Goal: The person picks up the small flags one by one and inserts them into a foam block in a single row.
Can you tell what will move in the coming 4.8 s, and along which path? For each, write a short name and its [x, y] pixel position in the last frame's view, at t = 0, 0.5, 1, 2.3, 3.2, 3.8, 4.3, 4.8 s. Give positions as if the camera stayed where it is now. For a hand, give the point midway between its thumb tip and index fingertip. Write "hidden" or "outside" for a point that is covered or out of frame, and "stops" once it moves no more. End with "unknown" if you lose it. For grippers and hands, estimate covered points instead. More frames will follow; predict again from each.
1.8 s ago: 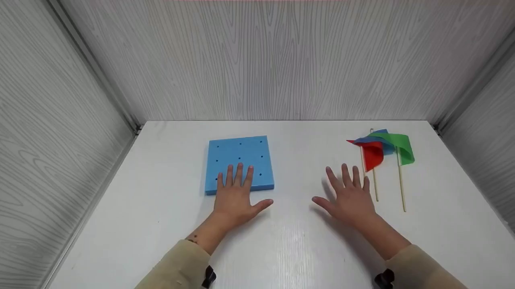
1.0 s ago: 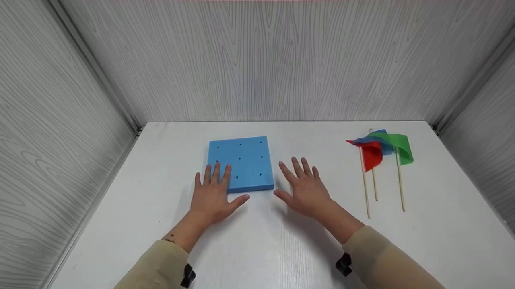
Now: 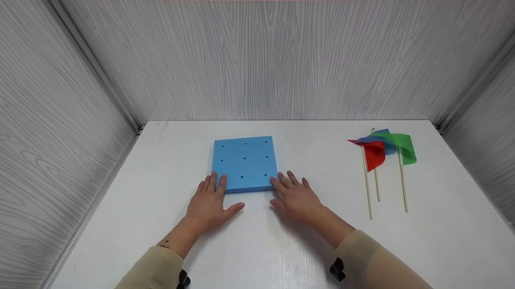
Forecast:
blue foam block with holes: [251, 164] [262, 164] [279, 165] [289, 167] [290, 170] [293, 173] stops

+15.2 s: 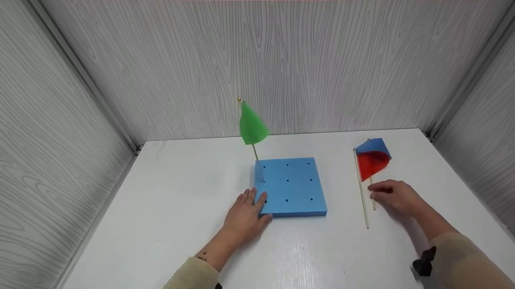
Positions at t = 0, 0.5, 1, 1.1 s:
right hand: [366, 188] [377, 188] [381, 186] [382, 187]

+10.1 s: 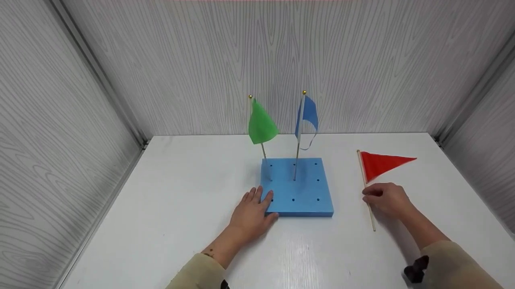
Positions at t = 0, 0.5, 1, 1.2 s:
red flag on a stick: [375, 167] [375, 166] [369, 165] [362, 164]

